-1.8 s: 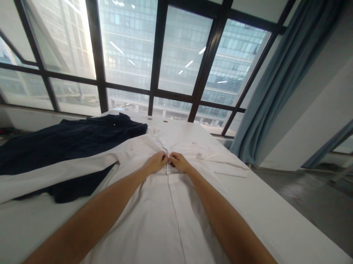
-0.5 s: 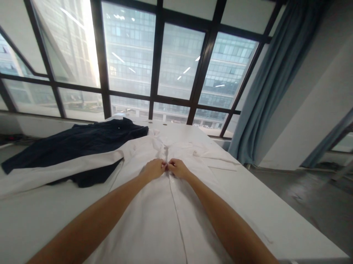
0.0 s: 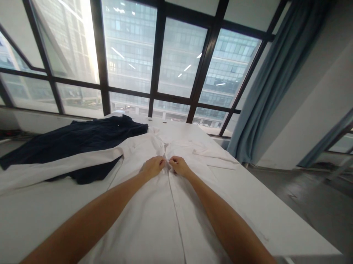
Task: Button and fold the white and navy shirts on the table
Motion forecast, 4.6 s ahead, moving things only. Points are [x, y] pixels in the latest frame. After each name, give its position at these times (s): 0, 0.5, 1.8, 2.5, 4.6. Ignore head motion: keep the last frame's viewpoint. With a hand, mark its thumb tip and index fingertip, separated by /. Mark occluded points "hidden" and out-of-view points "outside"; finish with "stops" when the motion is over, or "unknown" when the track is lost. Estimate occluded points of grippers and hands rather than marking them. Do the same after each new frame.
white long-sleeved shirt: [164, 193] [165, 192] [164, 191] [164, 191] [100, 151]
right hand: [170, 162]/[169, 165] [170, 164]/[170, 167] [169, 163]/[171, 167] [170, 162]/[170, 165] [138, 141]/[142, 135]

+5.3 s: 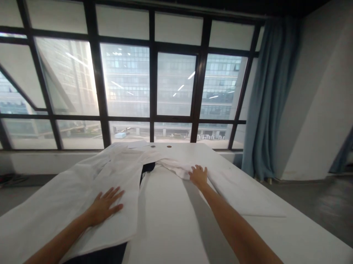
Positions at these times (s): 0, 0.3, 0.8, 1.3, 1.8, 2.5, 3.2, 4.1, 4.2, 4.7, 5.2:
white long-sleeved shirt: [88, 191] [46, 220] stops
white button-up shirt: [243, 192] [242, 192] [176, 207] [172, 202] [188, 247] [181, 258] [179, 209] [180, 249] [178, 247] outside outside
left hand: [121, 206]/[123, 193] [119, 206]/[122, 193] [167, 228]/[165, 219] [146, 219]/[149, 213] outside/[181, 251] outside/[178, 258] [78, 215]/[80, 200] outside/[155, 254] outside [156, 222]/[145, 224] [158, 214]/[151, 209]
right hand: [190, 173]/[191, 169] [222, 191]/[223, 190] [197, 230]/[196, 219] [216, 215]/[209, 214] outside/[194, 250] outside/[182, 258] [260, 208]/[254, 198] [227, 233]/[221, 224] [224, 245]/[219, 237] [178, 221]/[192, 231] [201, 208]/[202, 208]

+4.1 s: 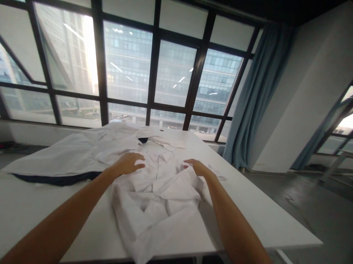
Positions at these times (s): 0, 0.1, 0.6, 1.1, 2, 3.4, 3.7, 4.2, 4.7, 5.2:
white button-up shirt: [160, 192] [159, 191] [151, 202] [152, 199] [157, 180] [155, 200] stops
left hand: [144, 168]/[143, 166] [147, 179]/[147, 175] [145, 163]/[138, 164] [147, 152]/[142, 151] [156, 142]/[156, 139] [155, 168]/[159, 168] [156, 168]/[157, 169] stops
right hand: [186, 169]/[185, 166] [183, 173]/[181, 170] [158, 161]/[166, 168] [173, 155]/[174, 154] [163, 141]/[167, 134] [159, 168]/[160, 169] [159, 165]/[160, 170] [159, 166]/[159, 170] [159, 167]/[160, 171] [162, 167]/[162, 170]

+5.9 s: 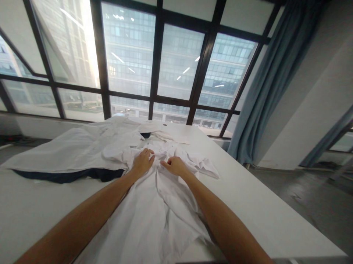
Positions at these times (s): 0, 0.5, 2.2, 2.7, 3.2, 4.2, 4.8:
white button-up shirt: [157, 198] [155, 203] [96, 147] [101, 142] [97, 140] hidden [113, 159]
left hand: [153, 155]/[153, 154] [157, 173]/[155, 175] unknown
right hand: [161, 164]/[167, 168] [159, 173]/[162, 178] [187, 131]/[187, 131] unknown

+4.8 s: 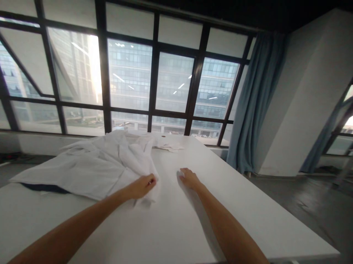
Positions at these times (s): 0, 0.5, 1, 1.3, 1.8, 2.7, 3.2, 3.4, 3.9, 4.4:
white button-up shirt: [119, 169] [136, 185] [155, 176] [154, 189] [153, 199] [152, 204] [151, 205] [151, 205] [150, 204] [152, 202]
left hand: [156, 179]/[155, 182] [138, 171]/[138, 168] [135, 185]/[141, 171] [123, 212]/[141, 187] [133, 191]/[138, 175] [110, 166]/[108, 165] unknown
right hand: [180, 176]/[179, 171] [163, 183]/[156, 179] [192, 175]/[190, 174] [189, 184]/[190, 184] [184, 179]/[179, 175] [204, 169]/[206, 171] [204, 174]/[216, 173] unknown

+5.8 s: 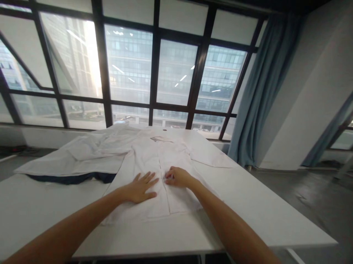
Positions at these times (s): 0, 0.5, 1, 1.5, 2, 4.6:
left hand: [156, 196]/[159, 180] [158, 166]/[157, 169] [162, 165]/[159, 170] [161, 164]/[159, 170] [160, 164]/[159, 171] [156, 163]/[156, 165]

